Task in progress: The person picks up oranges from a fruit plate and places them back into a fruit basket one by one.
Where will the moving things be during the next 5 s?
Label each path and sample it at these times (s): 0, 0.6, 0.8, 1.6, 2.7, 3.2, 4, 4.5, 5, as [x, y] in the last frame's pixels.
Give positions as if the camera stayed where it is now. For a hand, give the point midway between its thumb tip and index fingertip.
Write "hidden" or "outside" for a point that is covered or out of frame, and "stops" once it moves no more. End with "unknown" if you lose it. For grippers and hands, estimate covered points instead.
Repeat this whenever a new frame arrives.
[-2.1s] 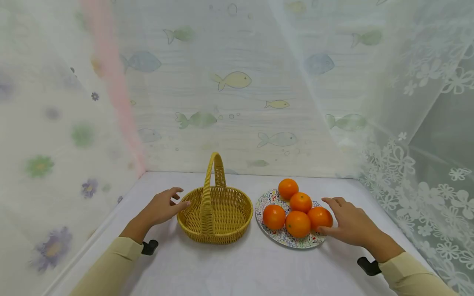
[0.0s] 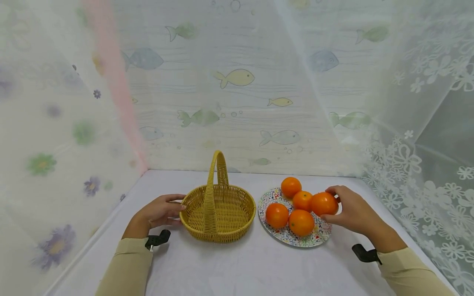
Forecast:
orange: [324, 205] [310, 199] [303, 197] [278, 196] [248, 197] [238, 203] [230, 211] [229, 213] [223, 213]
right hand: [321, 205] [307, 200] [301, 198] [276, 196] [247, 198] [236, 202] [229, 212] [229, 212] [233, 209]

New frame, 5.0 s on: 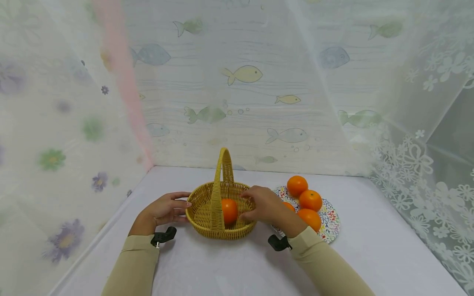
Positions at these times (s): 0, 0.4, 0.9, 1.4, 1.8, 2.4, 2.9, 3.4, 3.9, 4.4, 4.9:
orange: [287, 210] [287, 210] [287, 210] [287, 210] [283, 212] [283, 211] [282, 211] [281, 208] [280, 204] [273, 197] [264, 194]
right hand: [238, 207] [246, 204] [259, 203] [267, 206] [272, 210] [274, 212] [273, 211] [273, 208] [271, 204] [266, 198] [257, 195]

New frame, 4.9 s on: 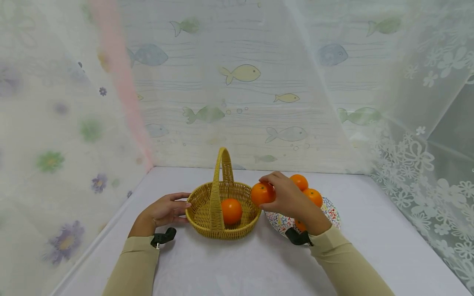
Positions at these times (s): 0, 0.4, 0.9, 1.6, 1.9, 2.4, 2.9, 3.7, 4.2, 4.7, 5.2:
orange: [262, 195] [256, 195] [252, 195] [247, 198] [243, 199] [240, 203] [238, 205] stops
right hand: [257, 194] [251, 195] [246, 195] [241, 198] [239, 199] [236, 201] [234, 205] [234, 205] [236, 205] [245, 204] [260, 206]

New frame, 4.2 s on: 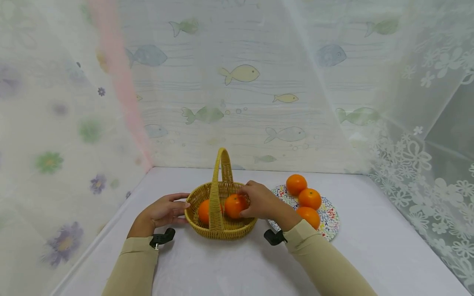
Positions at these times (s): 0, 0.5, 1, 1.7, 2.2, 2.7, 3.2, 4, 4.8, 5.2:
orange: [308, 219] [308, 219] [308, 219] [308, 219] [305, 217] [305, 218] [304, 216] [292, 210] [280, 203] [274, 200]
right hand: [236, 205] [244, 204] [260, 206] [286, 212] [294, 214] [295, 218] [295, 215] [285, 210] [272, 202] [267, 200]

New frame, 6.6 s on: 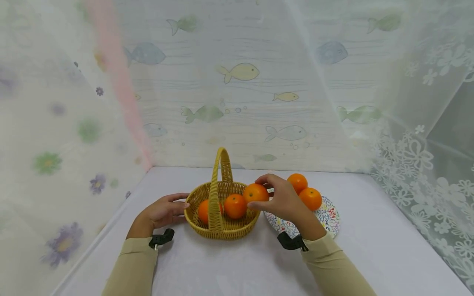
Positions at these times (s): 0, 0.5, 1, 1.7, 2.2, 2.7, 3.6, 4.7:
orange: [256, 196] [251, 201] [248, 205] [240, 212] [236, 217] stops
right hand: [249, 194] [244, 200] [242, 203] [236, 210] [233, 215] [232, 216] [256, 195] [298, 186]

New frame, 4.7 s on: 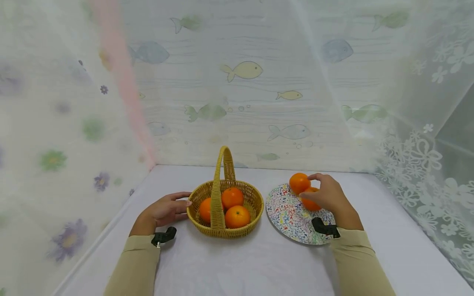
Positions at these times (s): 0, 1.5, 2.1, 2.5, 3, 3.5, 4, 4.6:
orange: [312, 199] [315, 199] [313, 198] [309, 191] [304, 189] [294, 188] [277, 189] [265, 189]
right hand: [302, 186] [309, 195] [309, 194] [305, 188] [299, 185] [290, 184] [272, 184] [260, 185]

